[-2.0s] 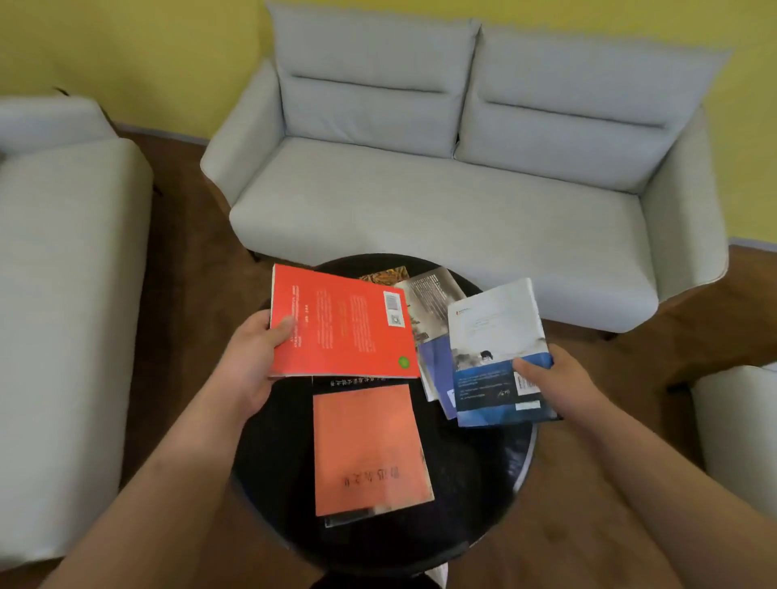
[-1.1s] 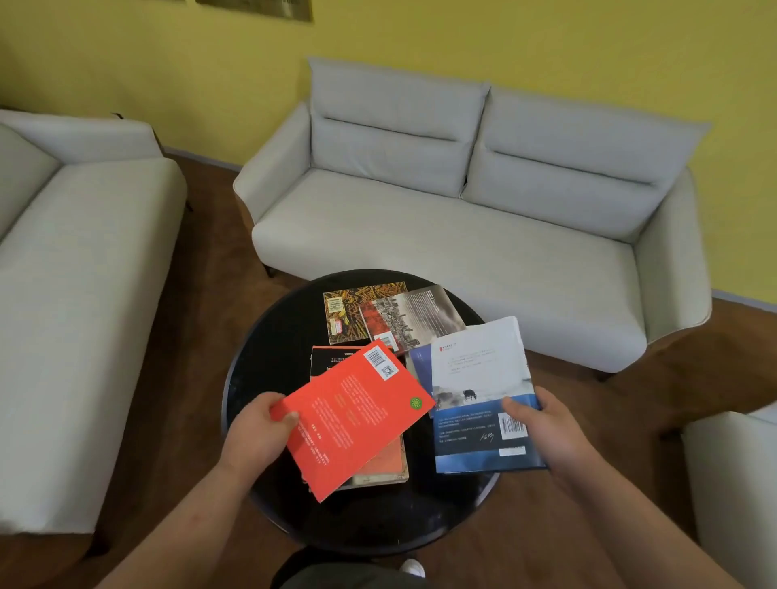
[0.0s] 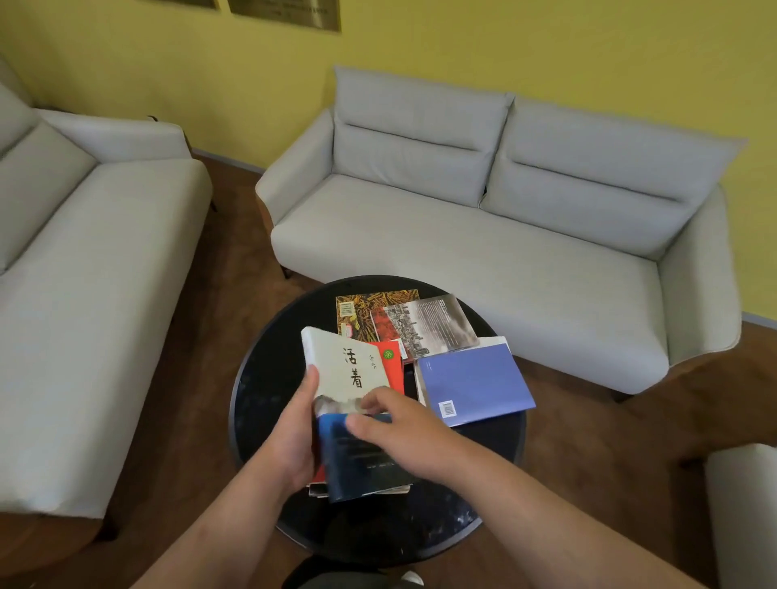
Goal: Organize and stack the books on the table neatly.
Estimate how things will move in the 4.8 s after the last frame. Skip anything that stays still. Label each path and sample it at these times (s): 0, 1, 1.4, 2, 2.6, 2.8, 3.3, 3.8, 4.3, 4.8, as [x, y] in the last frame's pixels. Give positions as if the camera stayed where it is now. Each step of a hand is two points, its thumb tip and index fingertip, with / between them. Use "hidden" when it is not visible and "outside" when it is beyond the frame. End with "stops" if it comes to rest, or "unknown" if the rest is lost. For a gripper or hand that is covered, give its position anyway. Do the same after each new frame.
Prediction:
plain purple-blue book: [475, 384] [475, 384] [475, 384] [477, 372] [492, 381] [500, 391] [403, 408] [359, 414] stops
white book with QR codes: [492, 342] [492, 342] [492, 342] [492, 342] [492, 342] [492, 342] [492, 342] [492, 342] [492, 342] [464, 365]
left hand: [321, 368]/[356, 375] [326, 401]/[320, 375] [331, 407]/[326, 381] [402, 398]/[388, 363] [400, 400]/[385, 369] [386, 389]/[379, 360] [362, 409]/[368, 424] [336, 391]/[329, 382] [336, 405]/[322, 376] [419, 308]/[421, 305]
right hand: [344, 415]/[354, 411] [398, 405]/[386, 389] [397, 415]/[400, 397] [456, 416]/[458, 418] [494, 393]/[499, 386] [516, 389]/[514, 389] [433, 395]/[426, 377] [382, 406]/[382, 381] [387, 406]/[392, 381] [486, 374]/[494, 368]

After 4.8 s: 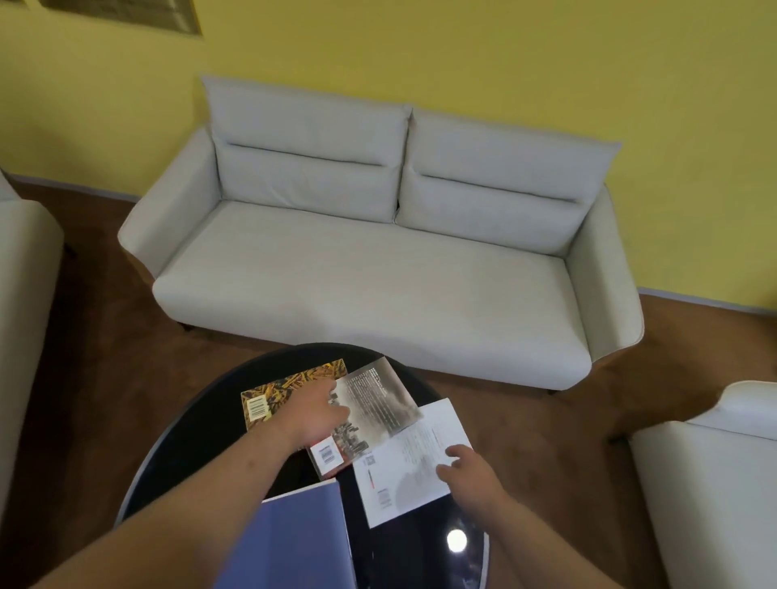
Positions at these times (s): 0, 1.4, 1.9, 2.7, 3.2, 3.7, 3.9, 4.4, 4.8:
gray and red cityscape book: [361, 414] [373, 419] [399, 435] [238, 526] outside outside outside hidden hidden
white book with QR codes: [412, 463] [425, 474] [457, 472] [446, 558] outside outside outside outside outside
left hand: [347, 411]/[349, 403] [354, 407]/[342, 407] [391, 425]/[386, 424] [210, 586]/[227, 540] outside outside/[261, 588] outside/[228, 579] outside/[238, 564] outside/[221, 562]
right hand: [438, 466]/[445, 450] [479, 476]/[487, 483] [475, 491]/[481, 494] [488, 495]/[476, 502] [473, 532]/[474, 528] [509, 524]/[484, 542] [410, 522]/[392, 545] [328, 581]/[342, 537] [328, 553]/[317, 511]

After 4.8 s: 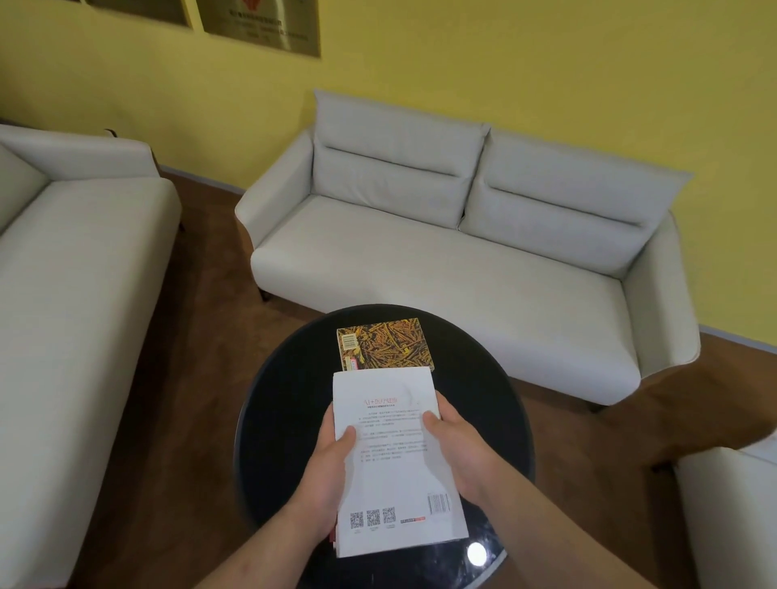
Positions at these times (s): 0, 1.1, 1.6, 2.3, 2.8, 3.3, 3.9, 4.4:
white book with QR codes: [396, 459] [390, 467] [390, 467] [390, 467] [390, 467] [390, 467] [390, 467] [338, 429]
black book with golden twig pattern: [385, 346] [385, 349] [384, 345] [486, 337] [448, 367] [425, 429] [402, 460] [399, 461]
left hand: [363, 427]/[354, 398] [414, 393]/[390, 385] [411, 381]/[389, 376] [393, 359]/[391, 334] [391, 375]/[408, 377] [358, 385]/[405, 412] [358, 443]/[338, 453] [347, 439]/[350, 427]
right hand: [422, 416]/[414, 391] [411, 362]/[433, 367] [406, 359]/[419, 356] [529, 290]/[518, 285] [530, 276]/[477, 278] [440, 370]/[442, 376] [415, 426]/[416, 405] [423, 426]/[417, 423]

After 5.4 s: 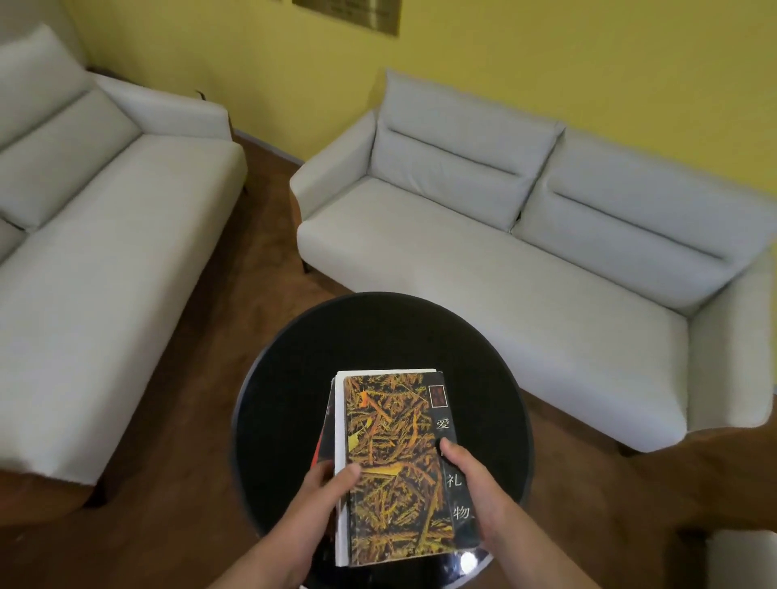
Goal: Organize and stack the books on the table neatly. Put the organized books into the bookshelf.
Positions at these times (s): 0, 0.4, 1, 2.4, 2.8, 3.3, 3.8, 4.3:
white book with QR codes: [341, 455] [356, 457] [350, 434] outside outside outside outside outside
black book with golden twig pattern: [407, 466] [423, 474] [413, 460] outside outside outside outside outside
left hand: [367, 466]/[347, 459] [379, 458]/[369, 454] [380, 460]/[384, 478] outside unknown
right hand: [432, 444]/[417, 466] [447, 452]/[426, 470] [443, 450]/[434, 448] outside outside outside outside outside

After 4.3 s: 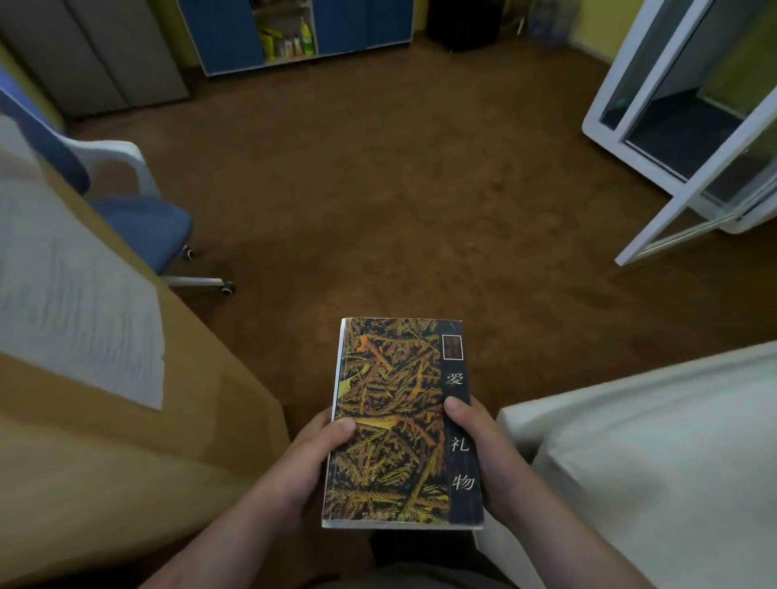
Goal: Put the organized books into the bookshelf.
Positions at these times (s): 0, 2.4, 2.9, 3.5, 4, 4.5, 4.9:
red paperback book: hidden hidden hidden hidden hidden [1, 292] [28, 307]
white and blue book: hidden hidden hidden hidden hidden [8, 303] [19, 318]
white book with QR codes: [338, 389] outside hidden hidden [6, 303] [4, 314] outside
black book with golden twig pattern: [402, 419] [19, 186] hidden hidden outside outside outside
left hand: [355, 430]/[356, 421] [32, 197]/[63, 220] unknown
right hand: [441, 407]/[431, 391] outside unknown

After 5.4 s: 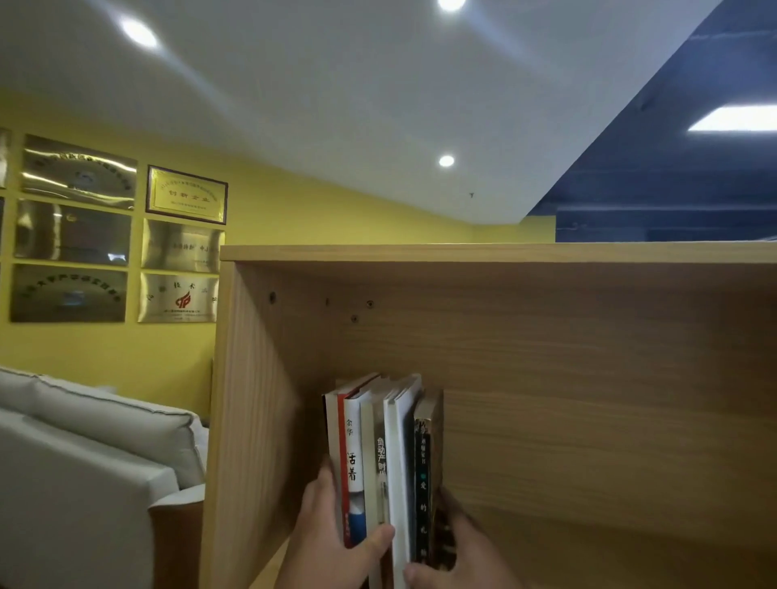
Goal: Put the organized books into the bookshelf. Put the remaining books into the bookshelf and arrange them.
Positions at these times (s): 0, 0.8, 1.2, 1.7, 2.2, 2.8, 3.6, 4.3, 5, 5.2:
red paperback book: [344, 461] [314, 420] [316, 429] [319, 430] [317, 432] [316, 426] [310, 503] hidden hidden hidden
white and blue book: [356, 468] [328, 452] [329, 438] [331, 447] [331, 445] [331, 455] [326, 498] hidden hidden hidden
plain purple-blue book: [370, 474] [341, 452] [341, 452] [346, 452] [345, 443] [347, 463] [343, 502] hidden hidden hidden
gray and red cityscape book: [384, 480] [355, 463] [355, 465] [360, 464] [359, 463] [358, 463] [355, 503] hidden hidden hidden
white book with QR codes: [397, 483] [369, 456] [369, 459] [372, 461] [370, 465] [368, 467] [370, 500] hidden hidden hidden
black book with golden twig pattern: [427, 483] [391, 459] [391, 460] [394, 459] [393, 461] [392, 463] [377, 503] stops
orange book: [333, 443] [305, 422] [305, 427] [307, 428] [306, 430] [304, 427] [294, 504] hidden hidden hidden
left hand: [394, 512]/[319, 437] [361, 479]/[306, 425] [341, 480]/[317, 422] [345, 498]/[340, 435] [353, 500]/[358, 439] [357, 509]/[328, 439] outside unknown
right hand: [391, 571]/[421, 471] [358, 539]/[399, 447] [353, 551]/[399, 437] [354, 540]/[408, 443] [382, 499]/[403, 443] [375, 506]/[403, 450] outside unknown

